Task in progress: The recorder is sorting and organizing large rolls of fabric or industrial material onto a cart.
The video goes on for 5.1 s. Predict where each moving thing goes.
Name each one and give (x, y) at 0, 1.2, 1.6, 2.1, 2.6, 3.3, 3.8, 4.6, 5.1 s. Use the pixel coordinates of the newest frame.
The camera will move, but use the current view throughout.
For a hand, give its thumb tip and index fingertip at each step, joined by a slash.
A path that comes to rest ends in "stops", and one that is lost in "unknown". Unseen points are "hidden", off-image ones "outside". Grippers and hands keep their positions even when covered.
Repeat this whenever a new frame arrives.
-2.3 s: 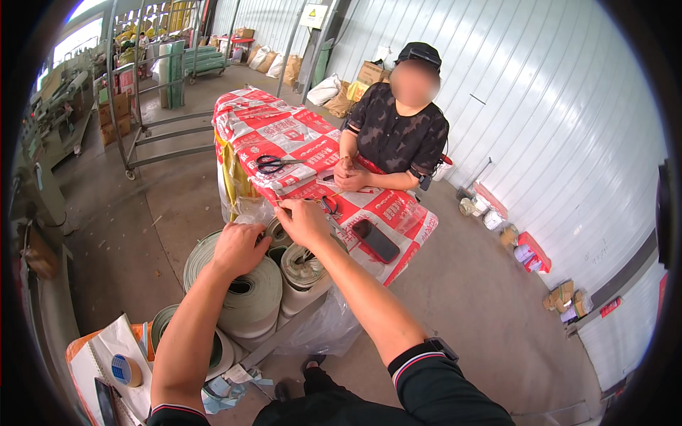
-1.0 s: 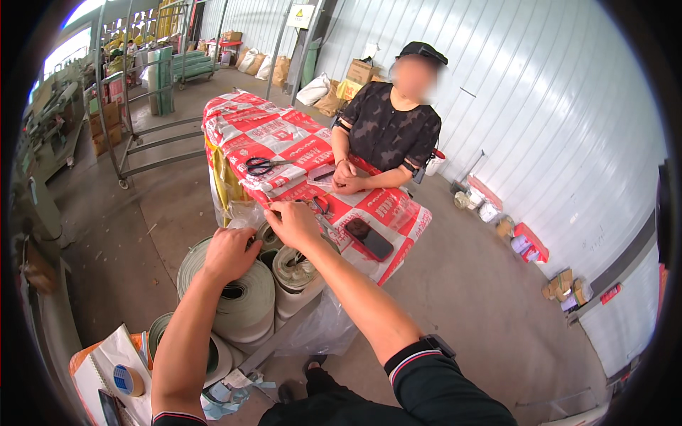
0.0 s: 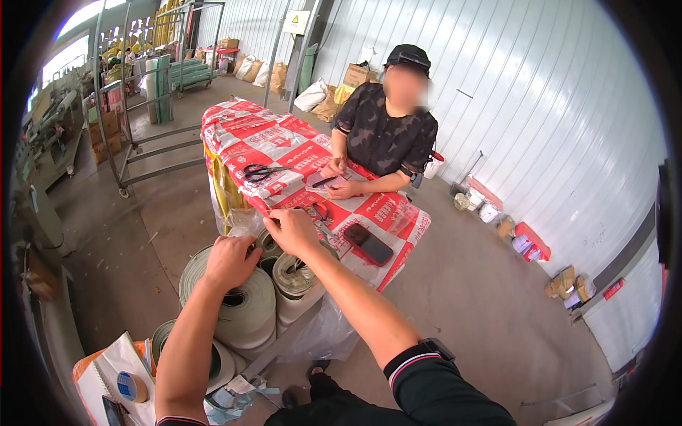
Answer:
clear plastic bag: (323, 334) (323, 334) (323, 334) (323, 334) (323, 334) (323, 334) (367, 301) (344, 304) (349, 313)
left hand: (260, 252)/(252, 249) (272, 246)/(267, 236) (277, 262)/(271, 252) (273, 247)/(268, 240) (271, 251)/(266, 244) (282, 252)/(280, 242) (269, 257)/(263, 248) (268, 256)/(265, 246) (277, 260)/(269, 249)
right hand: (266, 220)/(272, 221) (272, 214)/(280, 221) (315, 227)/(318, 221) (360, 403)/(375, 409) (382, 425)/(383, 425) (306, 352)/(308, 336) (357, 323)/(368, 309) (347, 295)/(351, 306) (267, 215)/(277, 219)

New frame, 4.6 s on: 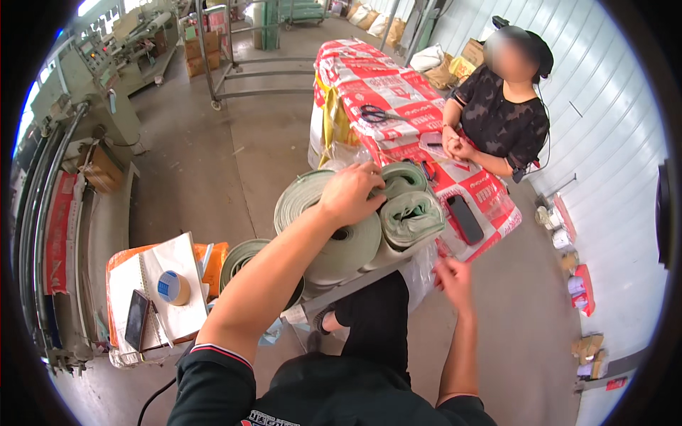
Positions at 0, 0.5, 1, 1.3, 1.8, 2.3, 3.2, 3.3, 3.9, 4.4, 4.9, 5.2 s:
left hand: (381, 200)/(380, 189) (387, 206)/(382, 193) (382, 200)/(379, 184) (375, 192)/(369, 177) (387, 194)/(376, 179) (386, 200)/(378, 185) (379, 188)/(365, 181) (378, 189)/(363, 182) (369, 191)/(355, 184) (360, 178)/(358, 161) (381, 192)/(378, 170) (384, 199)/(379, 175)
right hand: (435, 265)/(433, 276) (385, 161)/(392, 168) (402, 159)/(395, 158) (397, 166)/(394, 160) (405, 165)/(404, 159) (398, 149)/(399, 151) (393, 150)/(400, 160) (390, 150)/(394, 156) (381, 149)/(387, 157) (384, 173)/(395, 160) (387, 251)/(404, 225) (373, 301)/(395, 277)

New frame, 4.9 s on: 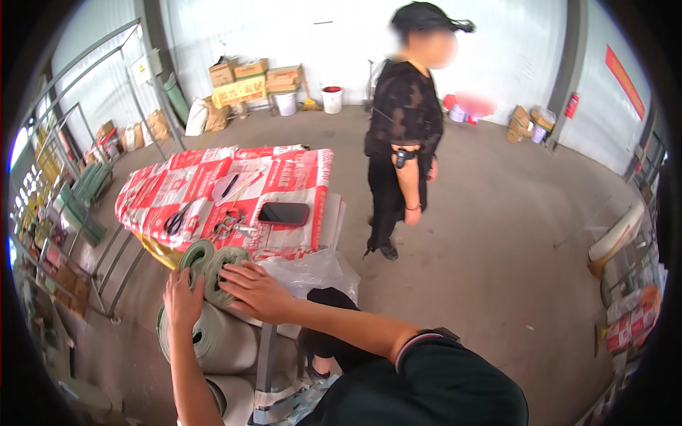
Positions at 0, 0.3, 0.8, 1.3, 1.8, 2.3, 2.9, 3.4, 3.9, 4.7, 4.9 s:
left hand: (199, 279)/(186, 269) (201, 283)/(187, 273) (158, 270)/(158, 264) (156, 264)/(145, 263) (158, 266)/(145, 264) (168, 276)/(157, 274) (173, 296)/(175, 305) (137, 284)/(136, 291) (154, 286)/(156, 293) (152, 276)/(145, 277) (155, 275)/(140, 269)
right hand: (235, 310)/(223, 284) (283, 337)/(271, 311) (189, 221)/(174, 185) (201, 267)/(196, 255) (190, 272)/(188, 266) (182, 286)/(185, 282) (143, 323)/(140, 320) (166, 318)/(157, 317) unknown

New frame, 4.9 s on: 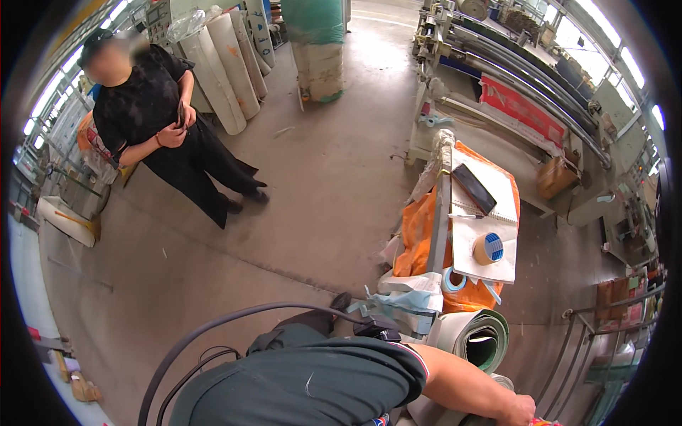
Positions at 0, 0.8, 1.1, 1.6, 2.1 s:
left hand: outside (521, 424)/(520, 419) outside/(523, 422) outside outside

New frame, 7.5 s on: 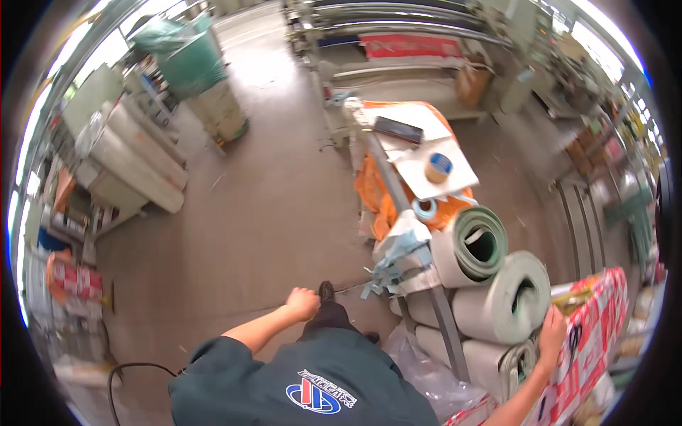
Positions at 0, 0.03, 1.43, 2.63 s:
left hand: (318, 313)/(313, 305) (309, 317)/(303, 312) (263, 338)/(268, 341) (175, 290)/(179, 290)
right hand: (553, 308)/(549, 309) (552, 307)/(550, 307) (289, 193)/(293, 196) (169, 191)/(172, 192)

